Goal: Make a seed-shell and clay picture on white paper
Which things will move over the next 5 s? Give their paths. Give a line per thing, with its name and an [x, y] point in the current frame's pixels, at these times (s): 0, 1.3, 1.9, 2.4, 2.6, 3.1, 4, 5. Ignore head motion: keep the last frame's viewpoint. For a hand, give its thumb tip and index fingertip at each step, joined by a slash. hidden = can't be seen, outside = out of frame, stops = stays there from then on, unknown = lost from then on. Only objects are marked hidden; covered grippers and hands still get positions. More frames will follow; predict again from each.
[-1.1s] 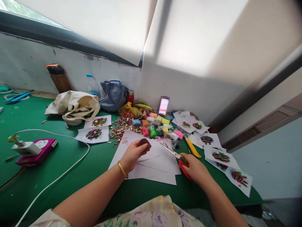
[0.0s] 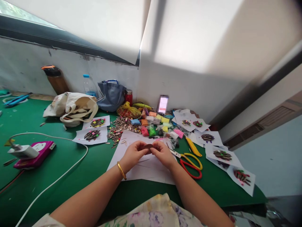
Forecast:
left hand: [150, 150]/[148, 147] [149, 149]/[149, 140] [149, 148]/[147, 147] [151, 150]/[148, 147] [150, 149]/[147, 149] [148, 147]/[148, 149] [141, 160]/[143, 142] [143, 165]/[145, 142]
right hand: [150, 149]/[152, 148] [154, 145]/[154, 145] [151, 149]/[151, 146] [151, 149]/[150, 147] [151, 149]/[150, 147] [149, 151]/[149, 148] [154, 145]/[155, 145] [148, 151]/[143, 148]

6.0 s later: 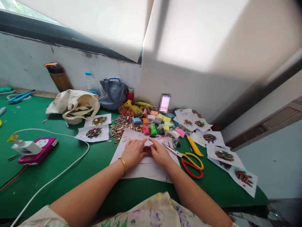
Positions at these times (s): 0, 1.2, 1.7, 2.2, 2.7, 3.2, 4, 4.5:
left hand: [146, 152]/[148, 140] [146, 153]/[148, 144] [148, 153]/[153, 153] stops
right hand: [152, 148]/[148, 138] [153, 148]/[150, 142] [159, 151]/[153, 149] [157, 156]/[150, 149] [153, 158]/[151, 148] [152, 157]/[151, 147] [155, 153]/[152, 147] [155, 158]/[151, 151]

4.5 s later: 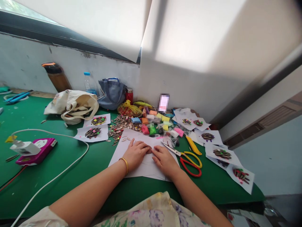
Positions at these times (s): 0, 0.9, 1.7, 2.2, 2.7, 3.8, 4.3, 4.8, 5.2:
left hand: [146, 152]/[151, 151] [146, 152]/[151, 149] [140, 157]/[144, 145] [141, 158]/[144, 145] [141, 159]/[144, 145] [141, 158]/[144, 146] [141, 159]/[144, 148] [141, 152]/[144, 145] [141, 145]/[142, 145]
right hand: [154, 158]/[150, 150] [152, 161]/[148, 153] [150, 162]/[146, 153] [147, 164]/[143, 155] [146, 158]/[142, 151] [148, 151]/[144, 145] [169, 142]/[171, 145] [165, 140]/[165, 143] [147, 145]/[145, 147]

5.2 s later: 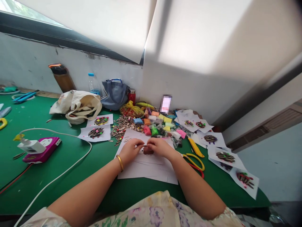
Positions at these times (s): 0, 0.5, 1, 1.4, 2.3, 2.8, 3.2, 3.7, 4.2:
left hand: [143, 145]/[145, 146] [142, 146]/[145, 146] [143, 153]/[145, 143] [143, 158]/[147, 142] [142, 159]/[148, 151] [142, 159]/[147, 152] [142, 159]/[148, 152] [143, 159]/[148, 152] [145, 161]/[149, 150]

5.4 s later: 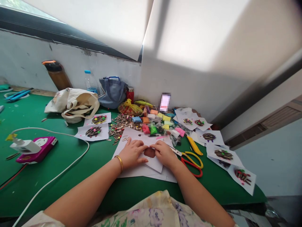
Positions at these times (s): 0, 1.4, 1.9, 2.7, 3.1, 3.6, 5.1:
right hand: [156, 150]/[149, 146] [151, 151]/[146, 148] [149, 152]/[145, 150] [149, 152]/[145, 150] [152, 150]/[147, 148] [154, 150]/[148, 148] [157, 151]/[151, 148]

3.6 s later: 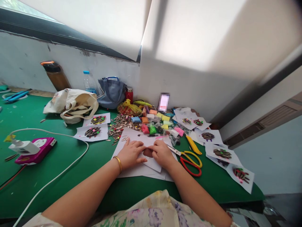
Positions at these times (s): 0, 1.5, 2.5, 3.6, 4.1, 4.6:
right hand: [154, 150]/[148, 148] [156, 151]/[150, 148] [156, 151]/[150, 148] [149, 155]/[145, 152] [149, 158]/[144, 154] [157, 148]/[155, 144]

